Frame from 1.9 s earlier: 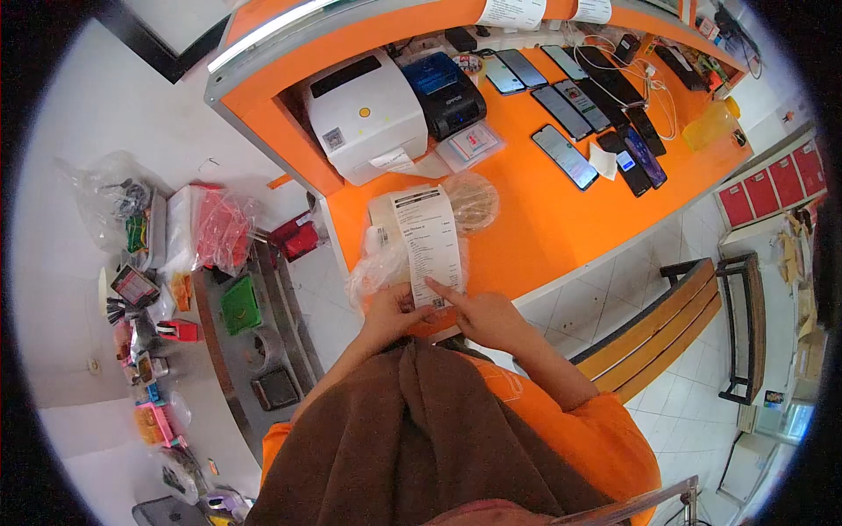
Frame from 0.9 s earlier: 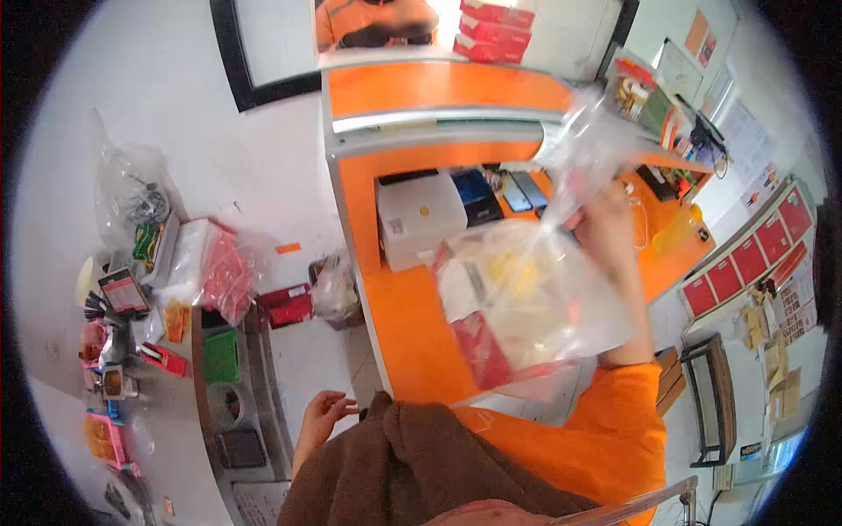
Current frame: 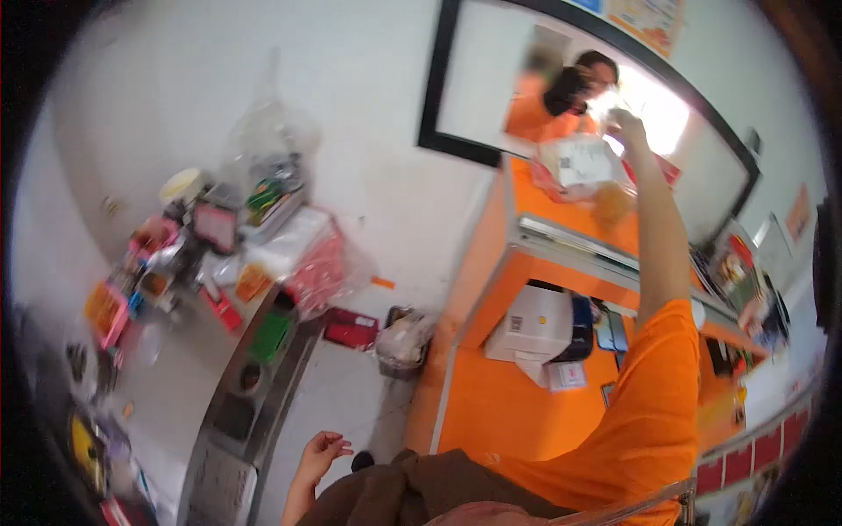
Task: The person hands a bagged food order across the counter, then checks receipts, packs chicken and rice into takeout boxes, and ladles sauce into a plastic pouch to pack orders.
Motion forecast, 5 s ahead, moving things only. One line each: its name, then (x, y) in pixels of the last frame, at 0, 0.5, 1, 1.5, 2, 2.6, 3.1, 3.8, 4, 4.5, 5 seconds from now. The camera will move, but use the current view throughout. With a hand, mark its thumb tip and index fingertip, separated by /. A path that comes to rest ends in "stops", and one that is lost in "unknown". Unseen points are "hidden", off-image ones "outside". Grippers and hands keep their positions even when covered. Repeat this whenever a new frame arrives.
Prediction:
clear bag of food with receipt: (581, 171) (614, 257) hidden hidden hidden hidden hidden hidden hidden hidden hidden
left hand: (341, 443)/(342, 439) outside outside outside unknown
right hand: (607, 126)/(607, 109) (413, 295)/(402, 240) outside outside (165, 496)/(170, 496) unknown

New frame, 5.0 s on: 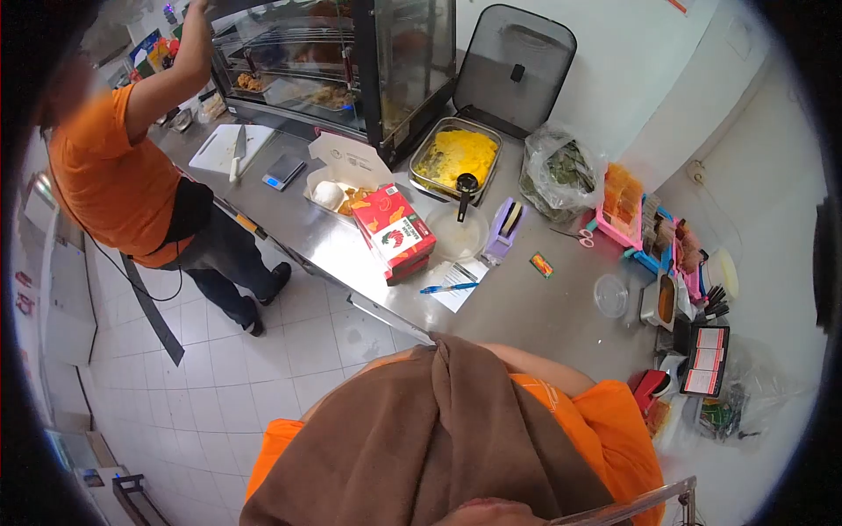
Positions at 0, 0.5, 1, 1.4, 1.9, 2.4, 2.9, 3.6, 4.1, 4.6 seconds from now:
stack of red takeout boxes: (393, 231) (393, 231) (407, 248) (420, 270) (422, 266) (420, 266) stops
white order receipt: (455, 283) (455, 283) (469, 287) (477, 258) (428, 271) stops
left hand: (434, 371)/(436, 370) (375, 285)/(366, 279) (408, 254)/(391, 241) (409, 272)/(382, 255) (429, 299)/(431, 272) (437, 297)/(410, 261) (438, 299)/(409, 261) (437, 302)/(409, 265) (426, 296)/(401, 259) (419, 293)/(390, 279)

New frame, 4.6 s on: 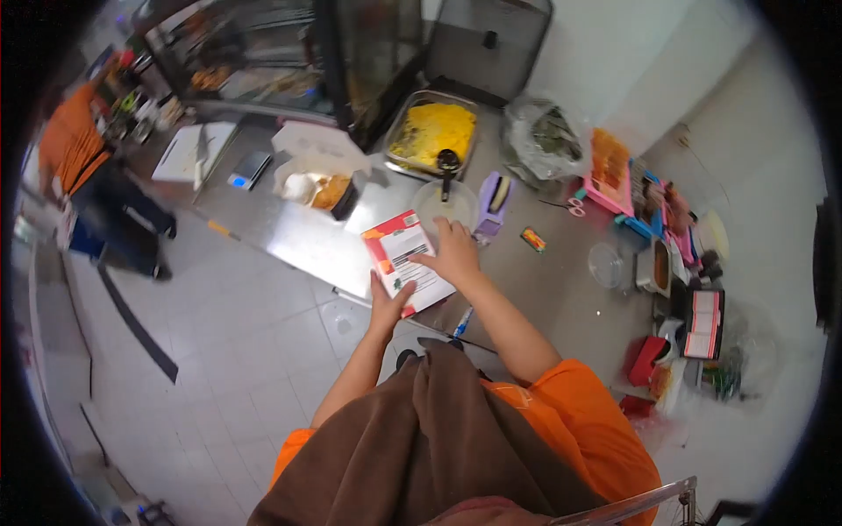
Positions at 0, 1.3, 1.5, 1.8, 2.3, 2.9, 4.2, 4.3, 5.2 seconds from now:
stack of red takeout boxes: (408, 263) (650, 333) stops
white order receipt: (416, 267) (656, 341) stops
clear plastic carrier bag: hidden hidden hidden (694, 405) (736, 370) (644, 387) (647, 376) (642, 359) (608, 388)
left hand: (411, 286)/(376, 272) (645, 337)/(637, 324) (632, 334)/(624, 325) (632, 332)/(629, 319) (699, 393)/(700, 381) (626, 368)/(615, 360) (634, 387)/(637, 378) (605, 351)/(615, 352) (536, 391)/(534, 372)
right hand: (412, 260)/(431, 220) (680, 408)/(681, 406) (678, 408)/(679, 407) (708, 404)/(707, 404) (716, 395)/(716, 392) (656, 408)/(649, 399) (640, 380)/(647, 366) (653, 377)/(661, 363) (644, 391)/(643, 382)

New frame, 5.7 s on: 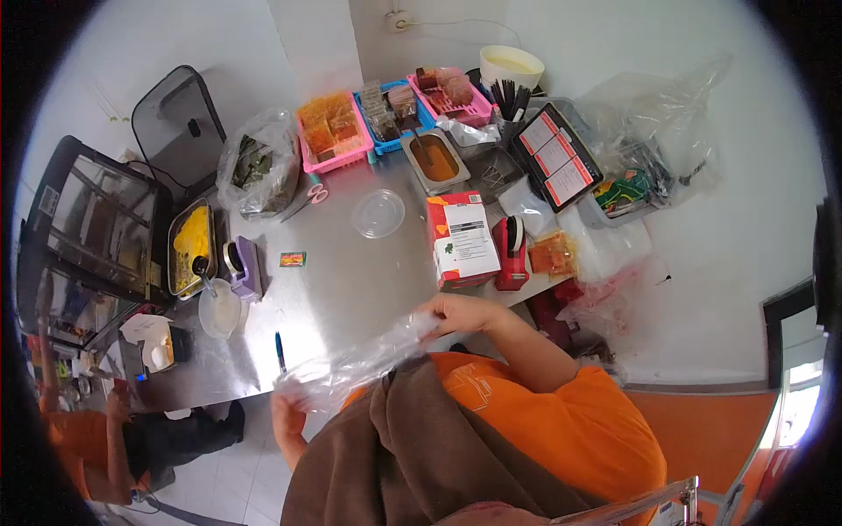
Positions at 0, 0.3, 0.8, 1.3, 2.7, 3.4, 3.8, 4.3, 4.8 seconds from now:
stack of red takeout boxes: (462, 238) (462, 238) (462, 238) (463, 238) (348, 306) stops
white order receipt: (470, 239) (470, 239) (470, 239) (472, 240) (351, 296) stops
clear plastic carrier bag: (358, 363) (352, 340) (375, 310) (387, 306) (365, 330) (374, 325) stops
left hand: (284, 396)/(290, 384) (300, 369)/(297, 359) (322, 325)/(295, 309) (431, 204)/(433, 212) (300, 322)/(295, 317) (330, 370)/(320, 357) (337, 368)/(320, 370) (339, 375)/(325, 380) (344, 375)/(335, 380)
right hand: (423, 339)/(403, 330) (390, 301)/(389, 279) (395, 330)/(395, 322) (495, 267)/(479, 274) (395, 270)/(394, 258) (444, 242)/(435, 232) (471, 125)/(471, 121) (472, 119)/(472, 116) (470, 127)/(471, 127)

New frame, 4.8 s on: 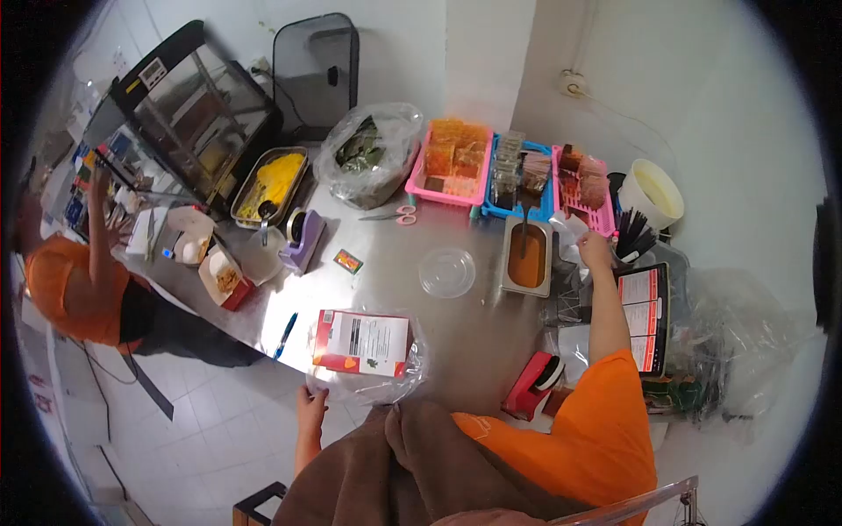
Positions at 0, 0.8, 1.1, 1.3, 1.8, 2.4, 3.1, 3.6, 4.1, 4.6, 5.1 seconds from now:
stack of red takeout boxes: (360, 343) (360, 343) (360, 343) (360, 343) (360, 343) (363, 347) (354, 350) (340, 364) (336, 364) (348, 368) (381, 351)
white order receipt: (368, 337) (368, 337) (368, 337) (368, 337) (368, 337) (369, 341) (362, 343) (342, 356) (334, 353) (344, 360) (383, 337)
clear plastic carrier bag: (374, 367) (375, 374) (363, 374) (366, 378) (355, 377) (366, 381) (347, 370) (326, 375) (310, 373) (325, 378) (370, 362)
left hand: (324, 390)/(316, 386) (340, 401)/(349, 407) (340, 413)/(346, 424) (340, 417)/(344, 430) (345, 409)/(336, 402) (365, 411)/(344, 407) (277, 338)/(286, 343) (274, 394)/(286, 369) (293, 393)/(300, 383) (290, 398)/(297, 395) (368, 390)/(364, 343)
right hand: (580, 242)/(581, 241) (552, 279)/(554, 282) (348, 402)/(351, 392) (361, 405)/(367, 390) (363, 406)/(360, 397) (395, 382)/(397, 370) (428, 331)/(422, 333) (350, 353)/(361, 313) (309, 364)/(307, 324) (334, 348)/(336, 313) (302, 374)/(306, 337)

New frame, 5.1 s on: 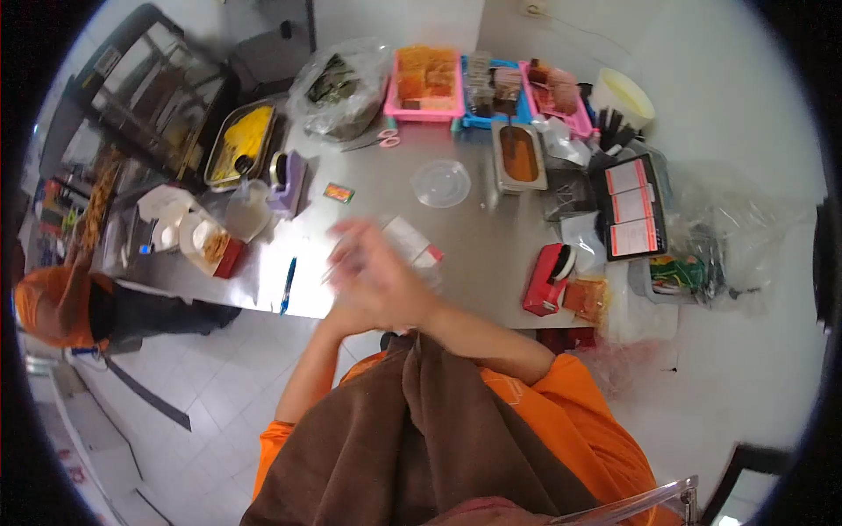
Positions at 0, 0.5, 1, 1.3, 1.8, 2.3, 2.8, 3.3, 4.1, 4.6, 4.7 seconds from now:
stack of red takeout boxes: (405, 256) (448, 277) (423, 240) (415, 273) (426, 272) (426, 263) stops
clear plastic carrier bag: (401, 263) (447, 277) (423, 251) (418, 273) (429, 278) (423, 283) (427, 289) (427, 286) (401, 273) stops
left hand: (399, 304)/(383, 256) (377, 233)/(398, 230) (388, 240)/(391, 249) (408, 264)/(400, 263) (421, 277)/(419, 275) (421, 286)/(421, 272) (423, 287)/(421, 277) (425, 282)/(422, 273) (414, 276)/(413, 271) stops
right hand: (338, 283)/(335, 240) (519, 239)/(490, 224) (560, 187)/(549, 191) (566, 194)/(564, 194) (580, 190)/(580, 187) (590, 176)/(589, 174) (441, 265)/(440, 263) (441, 268)/(441, 260) (433, 268)/(427, 257) (437, 266)/(430, 250) (436, 267)/(431, 251)

